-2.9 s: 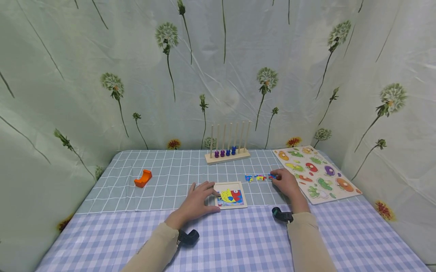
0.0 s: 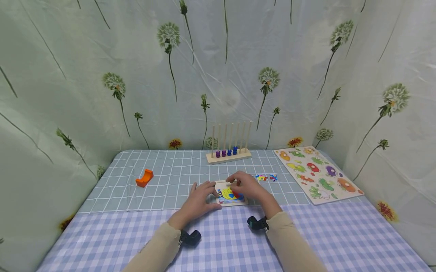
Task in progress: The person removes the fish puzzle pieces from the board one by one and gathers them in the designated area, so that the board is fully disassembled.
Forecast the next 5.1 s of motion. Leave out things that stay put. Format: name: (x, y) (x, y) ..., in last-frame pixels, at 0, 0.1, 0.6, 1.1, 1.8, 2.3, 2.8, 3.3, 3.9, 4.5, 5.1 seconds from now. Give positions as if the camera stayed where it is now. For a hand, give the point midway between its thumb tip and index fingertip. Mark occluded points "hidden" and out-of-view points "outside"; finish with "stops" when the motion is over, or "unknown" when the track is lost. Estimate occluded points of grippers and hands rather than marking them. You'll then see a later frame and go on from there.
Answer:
right hand: (226, 186) (225, 187) (220, 192) stops

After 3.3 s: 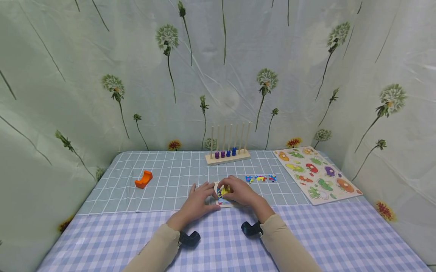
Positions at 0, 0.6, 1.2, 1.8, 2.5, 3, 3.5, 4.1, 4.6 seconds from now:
fish eye puzzle piece: (222, 192) (222, 191) (223, 191) (224, 190) (230, 183) (237, 178) (242, 175) (249, 173) (254, 172)
right hand: (218, 194) (218, 194) (218, 193) (220, 192) (227, 185) (233, 180) (239, 176) (246, 173) (251, 172)

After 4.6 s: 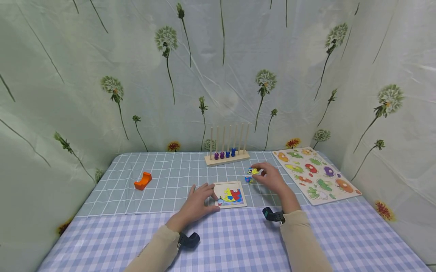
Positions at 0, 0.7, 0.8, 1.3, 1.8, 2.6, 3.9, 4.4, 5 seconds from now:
fish eye puzzle piece: (253, 172) (258, 172) (259, 172) (265, 172) (273, 172) (283, 176) stops
right hand: (251, 172) (256, 173) (256, 173) (263, 172) (271, 172) (279, 176) (280, 179) (276, 175) (257, 172)

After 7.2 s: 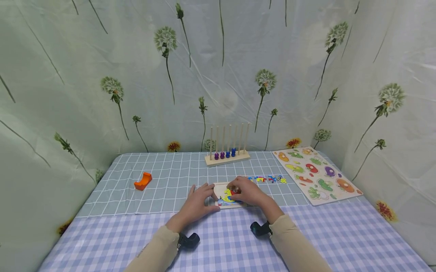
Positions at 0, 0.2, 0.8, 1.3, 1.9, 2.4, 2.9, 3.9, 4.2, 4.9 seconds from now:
yellow fish body puzzle piece: (228, 195) (228, 195) (229, 194) (230, 192) (233, 188) (243, 186) (257, 184) (263, 189) stops
right hand: (227, 195) (227, 195) (227, 193) (227, 193) (232, 189) (242, 186) (257, 185) (270, 180) (276, 176) (279, 181)

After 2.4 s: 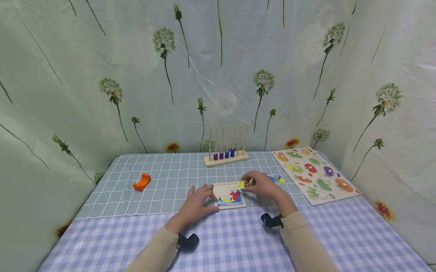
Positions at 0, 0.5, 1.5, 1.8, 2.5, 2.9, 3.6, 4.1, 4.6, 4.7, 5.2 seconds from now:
fish eye puzzle piece: (281, 180) (281, 180) (281, 180) (281, 180) (281, 179) (281, 179) (261, 180) (251, 189) stops
yellow fish body puzzle piece: (243, 186) (256, 184) (262, 189) stops
right hand: (241, 186) (256, 185) (269, 180) (275, 176) (278, 181) (278, 181) (256, 182) (248, 191) (240, 192) (238, 192) (232, 196)

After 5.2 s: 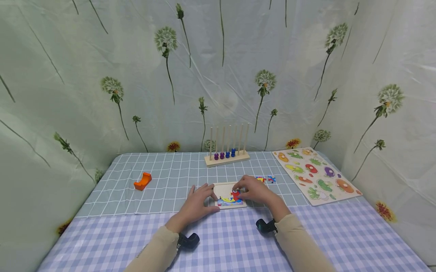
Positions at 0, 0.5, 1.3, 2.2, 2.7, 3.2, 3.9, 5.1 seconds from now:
red fish tail puzzle piece: (236, 194) (236, 194) (237, 192) (257, 180) (269, 183) (272, 187) hidden (272, 189)
right hand: (233, 196) (233, 195) (233, 195) (254, 183) (268, 185) (271, 189) (261, 185) (223, 200)

